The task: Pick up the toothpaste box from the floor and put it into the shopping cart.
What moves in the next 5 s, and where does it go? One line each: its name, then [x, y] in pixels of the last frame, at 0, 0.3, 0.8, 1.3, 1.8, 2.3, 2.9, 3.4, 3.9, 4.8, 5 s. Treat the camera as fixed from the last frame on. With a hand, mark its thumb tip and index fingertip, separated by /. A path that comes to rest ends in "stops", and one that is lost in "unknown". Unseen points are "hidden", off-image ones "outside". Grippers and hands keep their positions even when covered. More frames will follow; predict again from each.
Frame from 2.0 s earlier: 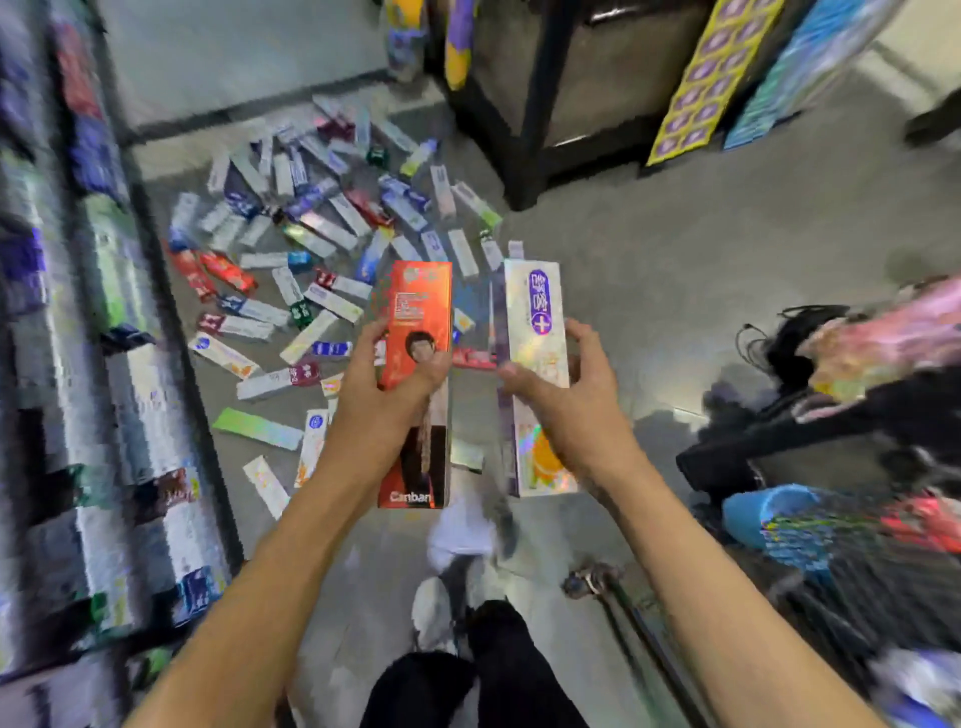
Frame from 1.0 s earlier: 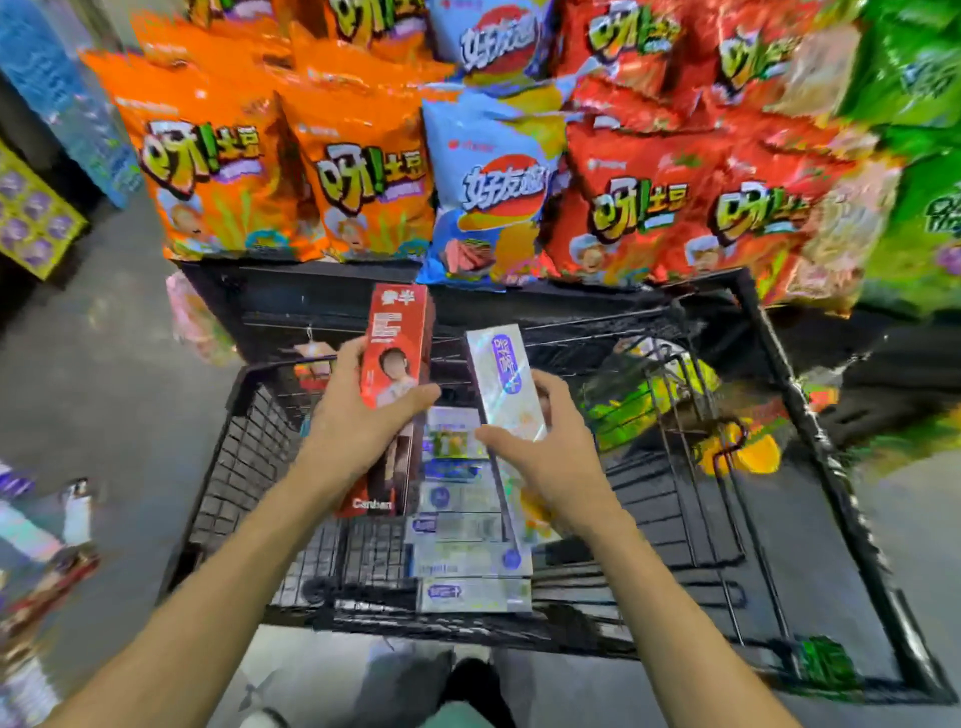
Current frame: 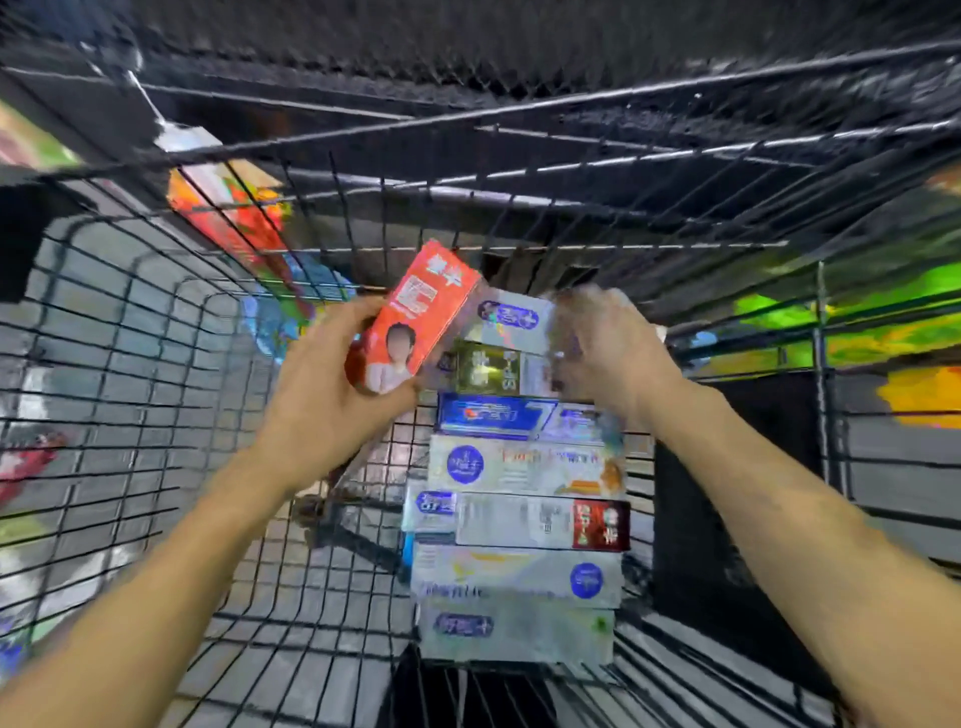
red Canban toothpaste box: [402, 342] [410, 347] [471, 357] [549, 358] stops
white Saky toothpaste box with orange fruit: [544, 323] [545, 314] [559, 309] stops
green and white Saky toothpaste box: [77, 591] [77, 591] [77, 591] [77, 591] [77, 591] [77, 591] [77, 591] [77, 591] [77, 591] [86, 604] [45, 640]
left hand: [416, 385]/[395, 310] [416, 392]/[409, 311] [478, 405]/[498, 311] [559, 390]/[560, 346] [524, 323]/[496, 256] unknown
right hand: [560, 368]/[563, 336] [554, 348]/[555, 302] [628, 326]/[640, 282] [667, 341]/[686, 287] [650, 338]/[662, 269] unknown

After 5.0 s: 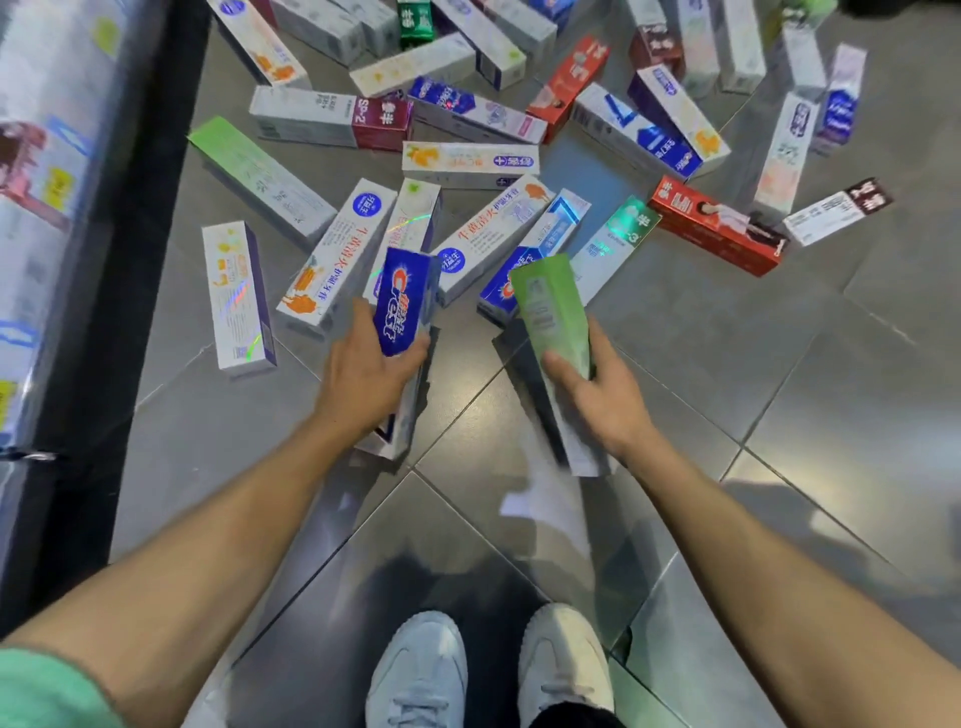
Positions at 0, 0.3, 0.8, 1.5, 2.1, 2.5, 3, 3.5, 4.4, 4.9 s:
blue Crest toothpaste box: [398, 348] [364, 32] hidden hidden hidden hidden hidden hidden hidden hidden
green and white Saky toothpaste box: [562, 363] [703, 143] hidden hidden hidden hidden hidden hidden hidden hidden
left hand: [431, 334]/[390, 307] [450, 75]/[370, 69] unknown
right hand: [545, 349]/[573, 312] [691, 16]/[660, 99] unknown

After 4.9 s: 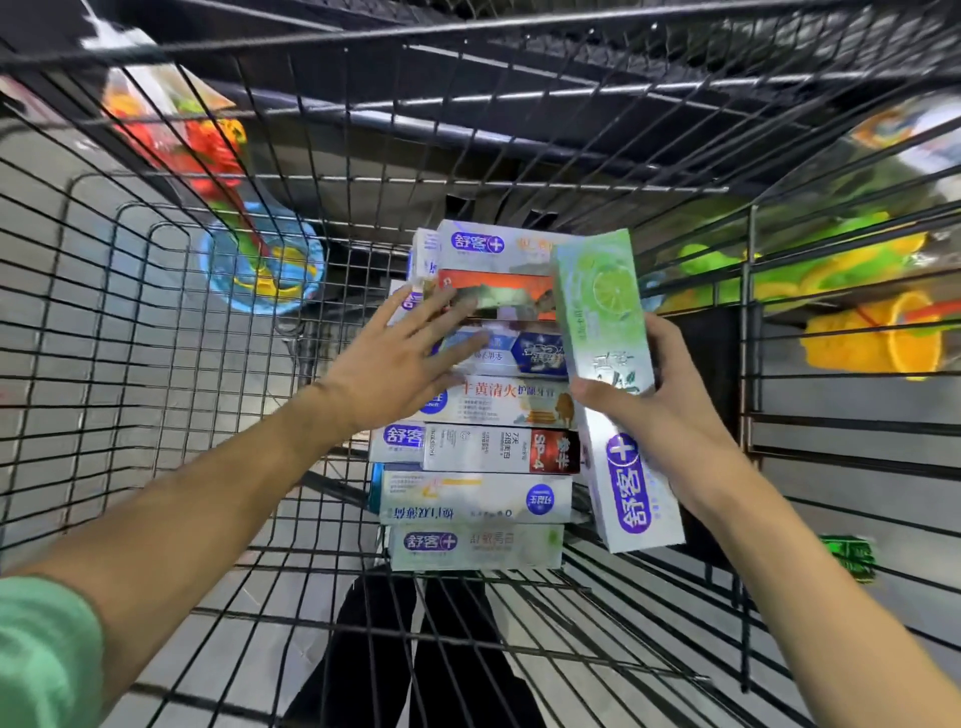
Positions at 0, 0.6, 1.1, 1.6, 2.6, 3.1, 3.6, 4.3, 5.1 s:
green and white Saky toothpaste box: [617, 390] [503, 414] [488, 401] [499, 470] stops
left hand: [454, 375]/[482, 325] [341, 359]/[326, 297] [377, 392]/[352, 324] unknown
right hand: [572, 390]/[617, 313] [489, 448]/[479, 373] [494, 421]/[485, 361] outside unknown

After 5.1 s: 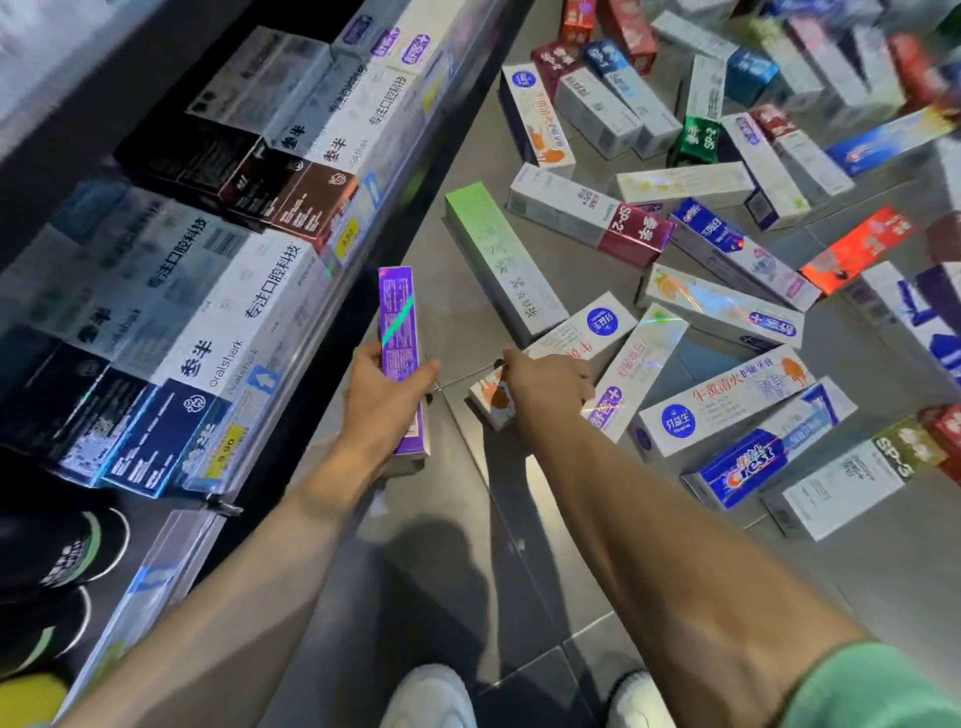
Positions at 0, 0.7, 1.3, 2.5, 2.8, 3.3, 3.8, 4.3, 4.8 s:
white Saky toothpaste box with orange fruit: [401, 365] outside hidden hidden hidden hidden hidden hidden hidden
white toothpaste box with blue round logo: [553, 357] [889, 33] hidden hidden hidden hidden hidden hidden hidden
left hand: [446, 358]/[401, 345] outside unknown
right hand: [513, 346]/[577, 372] outside unknown

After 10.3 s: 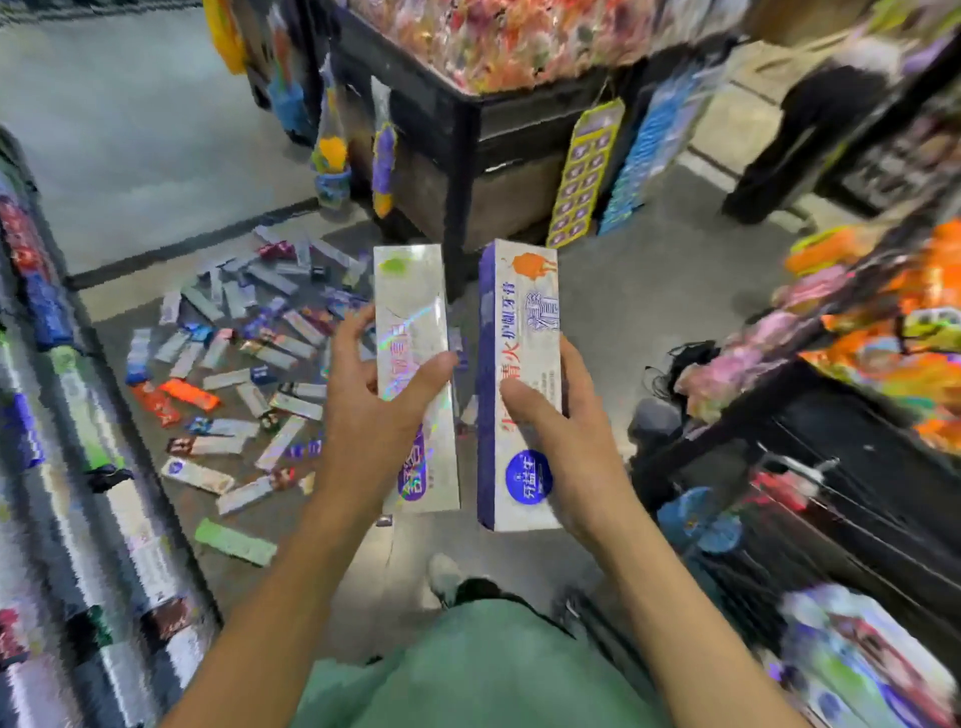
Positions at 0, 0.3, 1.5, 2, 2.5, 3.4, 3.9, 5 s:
white and purple toothpaste box with pink lettering: [416, 378] [654, 494] [881, 642] hidden hidden [844, 670] outside outside
white toothpaste box with blue round logo: [521, 384] [759, 583] outside outside outside outside [894, 720] [864, 716]
left hand: [449, 359]/[395, 310] [716, 498]/[681, 425] [926, 654]/[880, 610] unknown
right hand: [504, 392]/[516, 338] [753, 588]/[793, 532] outside outside unknown

